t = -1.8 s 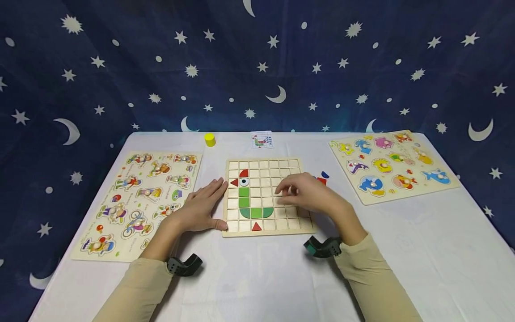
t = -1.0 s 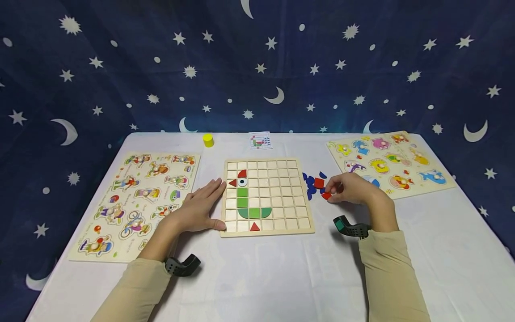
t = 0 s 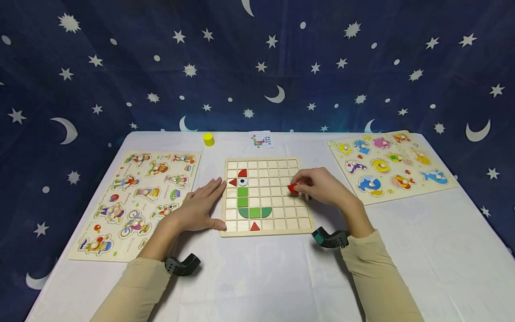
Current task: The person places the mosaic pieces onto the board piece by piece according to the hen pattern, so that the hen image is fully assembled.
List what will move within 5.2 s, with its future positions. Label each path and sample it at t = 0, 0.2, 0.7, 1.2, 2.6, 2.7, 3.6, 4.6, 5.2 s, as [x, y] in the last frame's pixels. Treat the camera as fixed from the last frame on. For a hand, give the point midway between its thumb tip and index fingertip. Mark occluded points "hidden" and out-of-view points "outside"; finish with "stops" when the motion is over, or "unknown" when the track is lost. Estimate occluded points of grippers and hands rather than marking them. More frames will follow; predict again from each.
red quarter-circle tile: [293, 189] [271, 196] [258, 196] [256, 201] stops
right hand: [295, 189] [274, 196] [261, 196] [258, 200] [258, 197] [263, 192] [323, 185] [331, 186] [325, 185]

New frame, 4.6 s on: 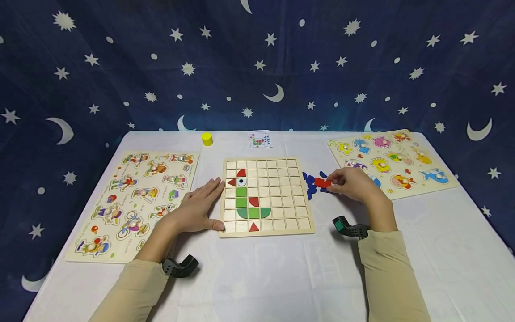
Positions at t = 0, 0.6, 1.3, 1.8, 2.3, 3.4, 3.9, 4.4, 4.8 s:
red square tile: [319, 182] [319, 181] [319, 181] [319, 180] [307, 180] [265, 200] stops
right hand: [330, 186] [324, 185] [323, 184] [322, 182] [309, 182] [266, 201] stops

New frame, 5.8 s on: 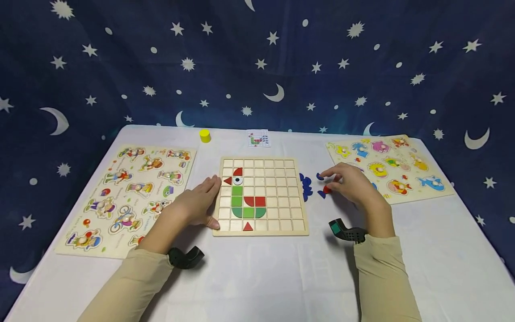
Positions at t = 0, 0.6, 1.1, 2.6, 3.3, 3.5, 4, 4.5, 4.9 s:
red quarter-circle tile: [327, 190] [326, 189] [327, 187] [302, 183] [275, 199] [273, 201] stops
right hand: [325, 183] [328, 192] [328, 191] [302, 187] [277, 202] [273, 203] stops

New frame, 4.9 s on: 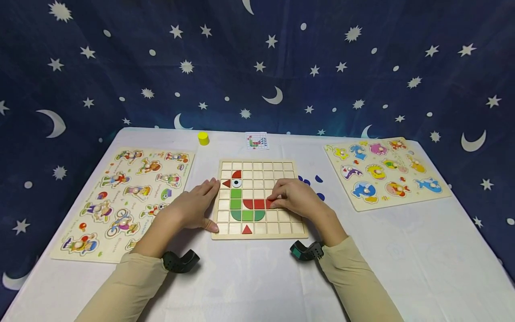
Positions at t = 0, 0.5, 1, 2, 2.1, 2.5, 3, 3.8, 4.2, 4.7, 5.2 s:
blue semicircle tile: [319, 179] [319, 179] [319, 179] [318, 178] [318, 178] [318, 178] [316, 173] [290, 179] [276, 193] [271, 194] [271, 197]
right hand: [269, 205] [269, 204] [308, 172] [320, 179] [320, 179] [319, 179] [317, 174] [286, 180] [276, 189] [273, 192] [273, 193]

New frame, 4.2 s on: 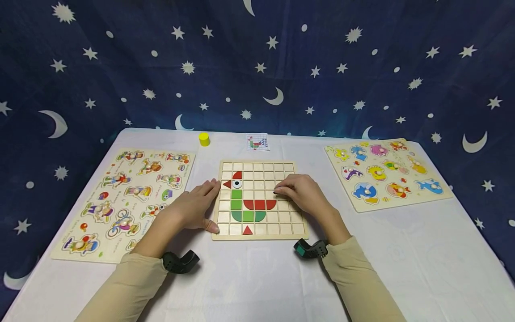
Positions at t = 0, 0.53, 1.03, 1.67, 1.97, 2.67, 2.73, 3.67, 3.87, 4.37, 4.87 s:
blue semicircle tile: hidden hidden hidden hidden hidden hidden hidden [310, 183] [311, 183] [298, 182] [284, 185]
right hand: [277, 190] [273, 193] [274, 194] [272, 194] [273, 196] [297, 182] [302, 182] [310, 186] [312, 185] [300, 178] [288, 182]

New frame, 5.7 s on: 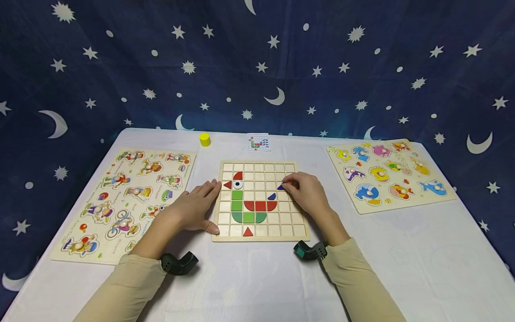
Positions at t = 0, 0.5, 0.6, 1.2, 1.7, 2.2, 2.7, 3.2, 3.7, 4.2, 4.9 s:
right hand: [285, 185] [285, 186] [285, 186] [283, 187] [283, 188] [284, 188] [302, 182] stops

